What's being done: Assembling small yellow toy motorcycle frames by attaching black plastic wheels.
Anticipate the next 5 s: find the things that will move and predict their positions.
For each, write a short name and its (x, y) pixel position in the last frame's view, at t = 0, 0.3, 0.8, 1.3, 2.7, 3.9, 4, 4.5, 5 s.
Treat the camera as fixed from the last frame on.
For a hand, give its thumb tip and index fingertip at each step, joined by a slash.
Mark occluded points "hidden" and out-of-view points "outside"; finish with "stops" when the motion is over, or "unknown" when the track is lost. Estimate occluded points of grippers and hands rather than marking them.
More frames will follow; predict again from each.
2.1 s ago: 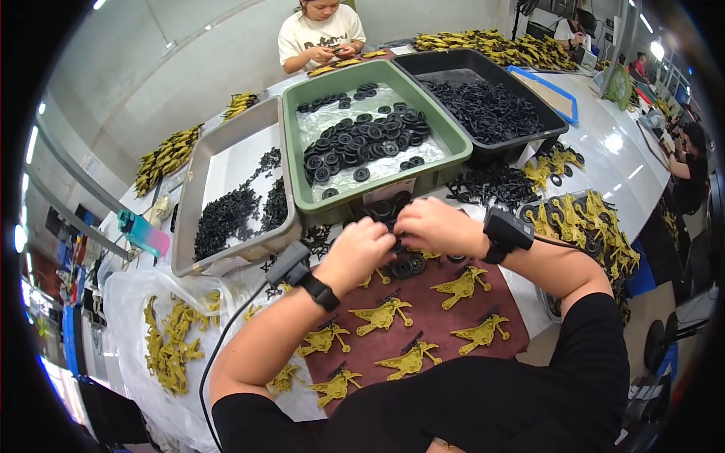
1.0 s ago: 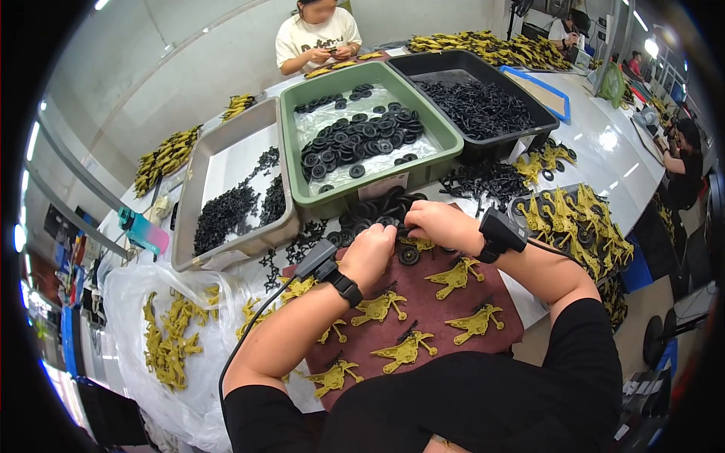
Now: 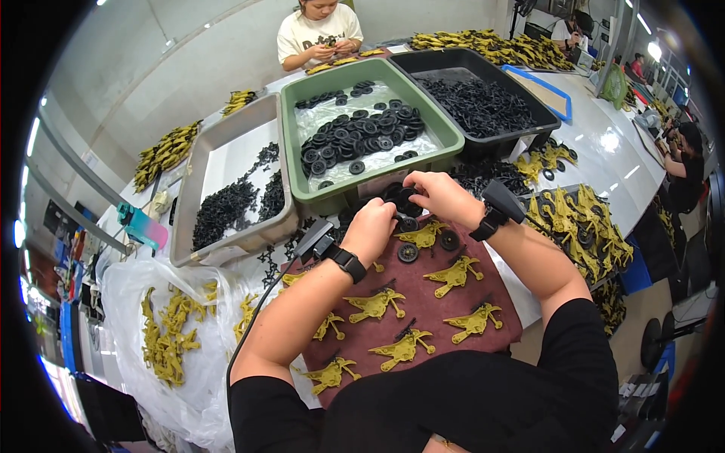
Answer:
black plastic wheel: hidden (374, 218) (278, 284) (283, 286) (282, 289) hidden hidden (281, 291) (281, 291)
black plastic wheel: (410, 195) (411, 211) (320, 281) (317, 292) stops
black plastic wheel: hidden hidden hidden hidden hidden (334, 221) (328, 228) (335, 269) (334, 275)
black plastic wheel: hidden hidden hidden hidden hidden (370, 247) (374, 251) (378, 248) (378, 273)
left hand: (393, 223)/(391, 216) (367, 217)/(362, 209) (276, 280)/(274, 271) (279, 280)/(278, 272) (287, 297)/(280, 282) (332, 235)/(329, 218) (332, 238)/(328, 219) (338, 274)/(335, 254) (338, 282)/(335, 263)
right hand: (413, 199)/(409, 185) (414, 211)/(409, 199) (325, 272)/(325, 263) (321, 281)/(322, 274) (327, 282)/(329, 273) (378, 233)/(383, 226) (384, 236)/(390, 229) (388, 232)/(393, 229) (385, 258)/(390, 255)

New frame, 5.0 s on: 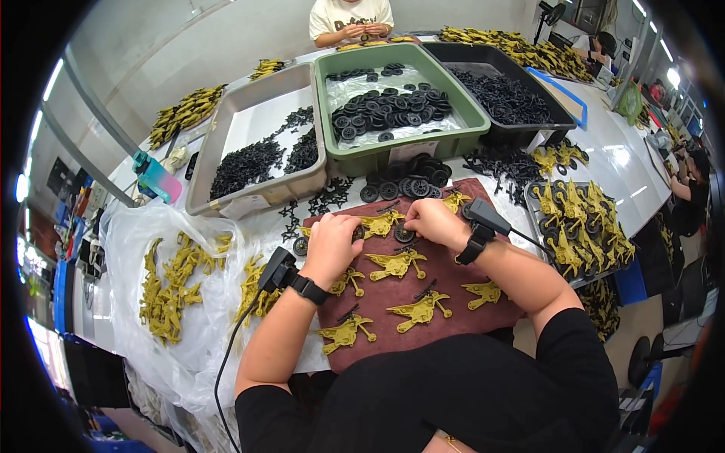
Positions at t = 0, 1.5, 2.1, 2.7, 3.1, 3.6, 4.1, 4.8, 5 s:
black plastic wheel: hidden (419, 186) (433, 217) (464, 259) (459, 262) stops
black plastic wheel: hidden (443, 171) (478, 204) (499, 245) (494, 249) stops
black plastic wheel: hidden hidden hidden hidden hidden hidden hidden (382, 238) (369, 275)
black plastic wheel: hidden hidden hidden hidden hidden hidden hidden (427, 244) (417, 274)
left hand: (359, 243)/(358, 224) (410, 198)/(411, 179) (425, 225)/(427, 201) (458, 273)/(461, 248) (452, 274)/(455, 252) (450, 272)/(451, 251) (402, 194)/(407, 185) (383, 245)/(387, 220) (371, 289)/(372, 263)
right hand: (406, 226)/(410, 224) (433, 181)/(441, 164) (472, 213)/(475, 194) (493, 259)/(497, 237) (487, 261)/(494, 241) (486, 262)/(493, 242) (443, 184)/(447, 179) (426, 231)/(434, 229) (419, 267)/(425, 263)

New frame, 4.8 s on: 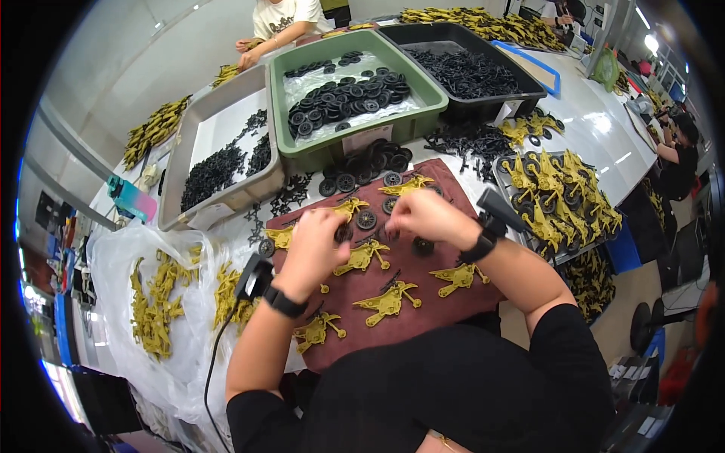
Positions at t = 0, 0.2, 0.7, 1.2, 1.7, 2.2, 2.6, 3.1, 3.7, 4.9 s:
black plastic wheel: (343, 232) (334, 272) (339, 270) (341, 259) (342, 266) stops
black plastic wheel: (389, 233) (382, 266) (384, 267) (386, 258) stops
black plastic wheel: hidden hidden hidden hidden hidden hidden hidden (281, 220) (284, 299) hidden
black plastic wheel: hidden hidden hidden hidden hidden hidden hidden (333, 270) (320, 295) (322, 293)
left hand: (343, 239)/(344, 214) (337, 285)/(335, 260) (340, 283)/(336, 259) (342, 270)/(339, 245) (343, 278)/(339, 254) (344, 210)/(341, 209) (327, 192)/(316, 177) (287, 232)/(276, 209) (292, 312)/(280, 290) (312, 231)/(306, 227)
right hand: (386, 220)/(396, 217) (384, 258)/(391, 253) (386, 258)/(394, 253) (390, 252)/(402, 249) (390, 251)/(404, 248) (402, 163)/(413, 158) (385, 183)/(400, 171) (324, 264)/(331, 261) (329, 284)/(341, 284) (369, 172)/(378, 169)

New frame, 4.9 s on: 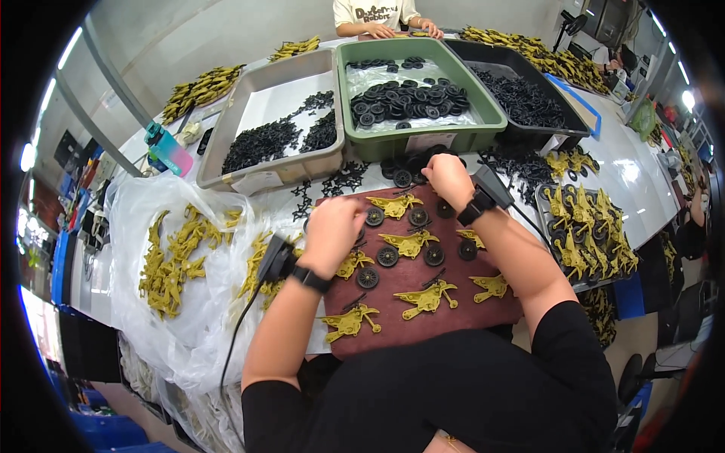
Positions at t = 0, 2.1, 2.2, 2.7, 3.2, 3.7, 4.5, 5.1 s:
black plastic wheel: hidden hidden hidden hidden (377, 156) (408, 310) (404, 314) (402, 316)
black plastic wheel: hidden hidden hidden hidden (450, 241) (450, 303) stops
left hand: (363, 217)/(357, 213) (330, 344)/(322, 328) (329, 344)/(321, 328) (373, 186)/(372, 181) (369, 156)/(368, 155) (400, 310)/(408, 298) (400, 323)/(404, 308) (396, 197)/(394, 186)
right hand: (422, 174)/(430, 173) (383, 317)/(389, 304) (384, 312)/(390, 299) (444, 177)/(454, 166) (456, 238)/(458, 232) (452, 300)/(454, 294) (452, 300)/(457, 295) (473, 177)/(473, 176)

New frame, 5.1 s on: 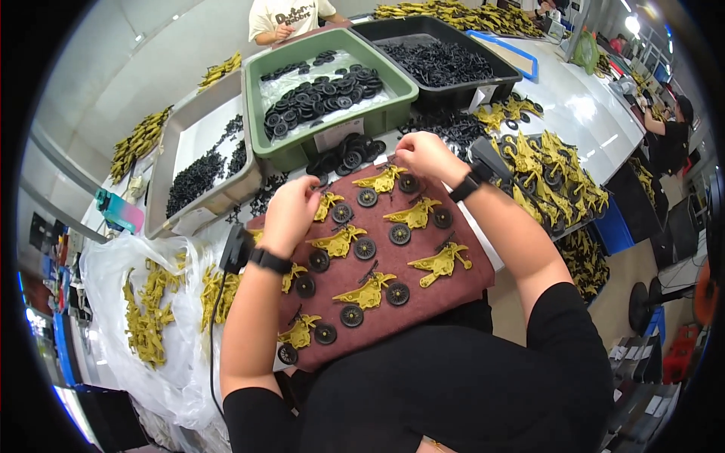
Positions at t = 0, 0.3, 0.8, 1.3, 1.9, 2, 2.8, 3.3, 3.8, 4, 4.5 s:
black plastic wheel: hidden hidden hidden (356, 170) (433, 281) (431, 279) (428, 291) (431, 288) stops
black plastic wheel: hidden hidden (374, 179) (472, 240) (465, 266) stops
left hand: (319, 199)/(316, 188) (326, 171)/(322, 158) (323, 163)/(326, 156) (353, 185)/(349, 177) (427, 286)/(428, 273) (425, 285)/(427, 270) (419, 294)/(421, 278) (420, 304)/(427, 276) (421, 302)/(430, 274) (421, 300)/(428, 275) (422, 302)/(425, 278)
right hand: (397, 156)/(398, 155) (352, 167)/(363, 157) (369, 177)/(375, 167) (475, 235)/(467, 231) (468, 260)/(467, 258) stops

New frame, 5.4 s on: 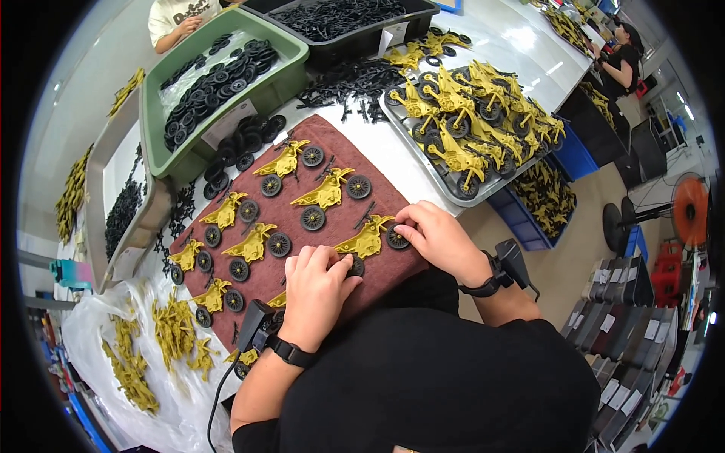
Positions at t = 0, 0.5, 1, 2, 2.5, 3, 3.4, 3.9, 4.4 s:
left hand: (353, 284)/(349, 260) (386, 299)/(375, 295) (356, 295)/(341, 283) (346, 291)/(328, 264) (348, 260)/(339, 257) (279, 248)/(283, 246) (232, 235)/(237, 231) (256, 239)/(256, 229) (175, 245)/(176, 238)
right hand: (399, 230)/(402, 221) (357, 248)/(343, 220) (279, 380)/(241, 336) (295, 376)/(236, 365) (285, 376)/(236, 353) (279, 338)/(228, 299) (338, 151)/(331, 144) (324, 148)/(317, 143) (380, 127)/(378, 122)

